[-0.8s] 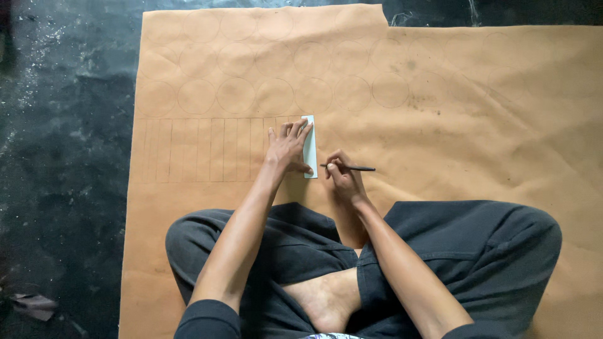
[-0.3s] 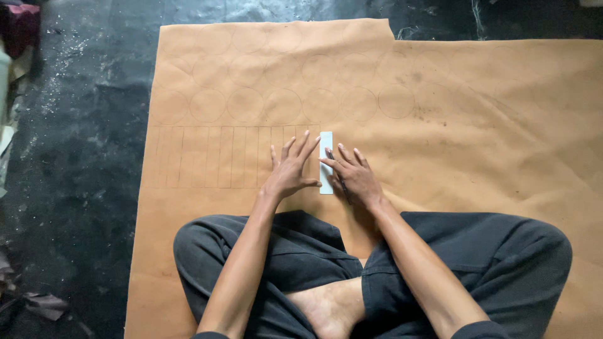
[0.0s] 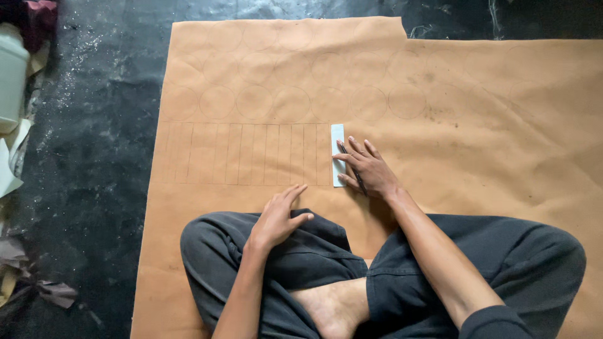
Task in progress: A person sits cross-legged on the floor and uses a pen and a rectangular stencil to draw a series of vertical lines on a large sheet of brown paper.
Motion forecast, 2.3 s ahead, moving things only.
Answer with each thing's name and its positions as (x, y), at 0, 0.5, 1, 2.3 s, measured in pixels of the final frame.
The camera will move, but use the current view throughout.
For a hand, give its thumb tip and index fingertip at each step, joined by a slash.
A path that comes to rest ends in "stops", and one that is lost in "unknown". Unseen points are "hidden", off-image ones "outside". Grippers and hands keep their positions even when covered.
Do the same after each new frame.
left hand: (310, 216)/(308, 184) (311, 212)/(312, 187) (311, 212)/(311, 185) (334, 182)/(334, 145)

